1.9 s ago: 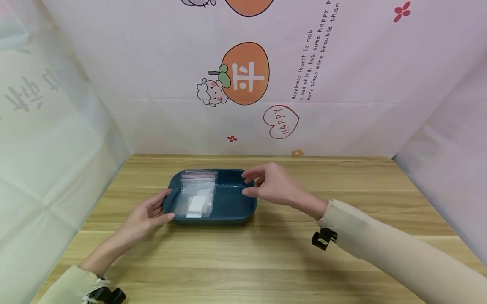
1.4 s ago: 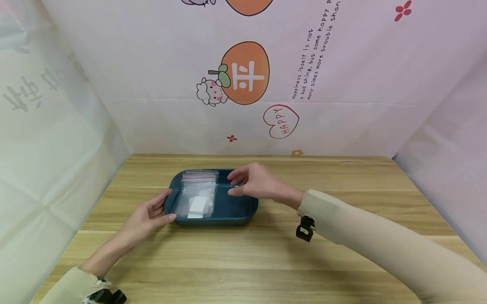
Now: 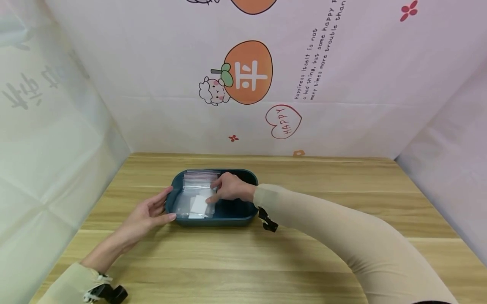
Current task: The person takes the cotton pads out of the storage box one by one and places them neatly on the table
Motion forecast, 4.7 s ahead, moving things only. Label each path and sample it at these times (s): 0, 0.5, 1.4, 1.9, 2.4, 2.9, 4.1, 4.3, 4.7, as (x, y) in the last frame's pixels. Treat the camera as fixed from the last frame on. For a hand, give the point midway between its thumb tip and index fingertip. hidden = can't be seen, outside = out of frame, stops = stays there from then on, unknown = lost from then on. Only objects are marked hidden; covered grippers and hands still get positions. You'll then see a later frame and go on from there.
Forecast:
clear zip bag with white cotton pad: (195, 198) (196, 200) (197, 195) (207, 187) (246, 168) (280, 171) (285, 188) stops
right hand: (212, 194) (211, 193) (203, 183) (215, 174) (249, 156) (284, 159) (293, 181) stops

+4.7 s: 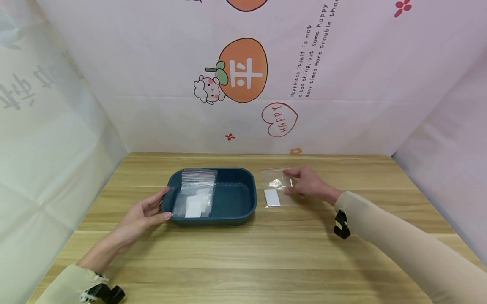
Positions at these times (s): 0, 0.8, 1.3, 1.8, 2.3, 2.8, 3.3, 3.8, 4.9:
right hand: (289, 182) (287, 187) (287, 186) (273, 175) (242, 180) (222, 187) (213, 190) (210, 193) (198, 188)

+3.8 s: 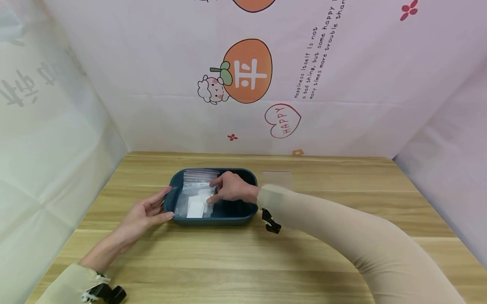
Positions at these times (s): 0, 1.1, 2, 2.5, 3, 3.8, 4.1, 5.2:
clear zip bag with white cotton pad: (195, 199) (195, 197) (198, 192) (209, 186) (236, 178) (289, 182) (302, 187) (313, 190)
right hand: (213, 193) (200, 188) (205, 185) (218, 176) (238, 166) (290, 171) (305, 175) (315, 182)

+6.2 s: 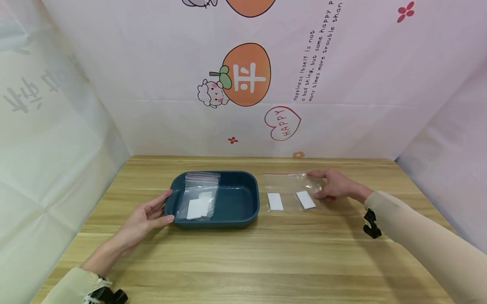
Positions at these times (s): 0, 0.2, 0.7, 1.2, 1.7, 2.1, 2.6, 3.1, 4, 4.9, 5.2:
clear zip bag with white cotton pad: (309, 191) (309, 192) (296, 187) stops
right hand: (316, 185) (316, 186) (315, 187) (312, 183) (286, 178) (258, 179) (229, 183) (218, 188) (215, 198) (205, 187) (199, 190)

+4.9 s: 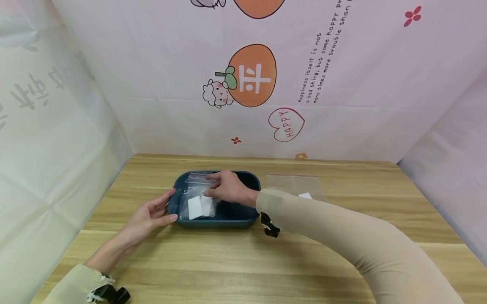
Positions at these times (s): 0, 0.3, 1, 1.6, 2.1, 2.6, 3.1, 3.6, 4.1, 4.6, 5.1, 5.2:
clear zip bag with white cotton pad: (199, 198) (198, 198) (201, 190) (225, 177) (252, 178) (284, 201) (293, 225) (295, 238) (295, 242) stops
right hand: (209, 187) (203, 189) (211, 182) (231, 168) (262, 170) (293, 192) (302, 217) (303, 230) (303, 234) (307, 236) stops

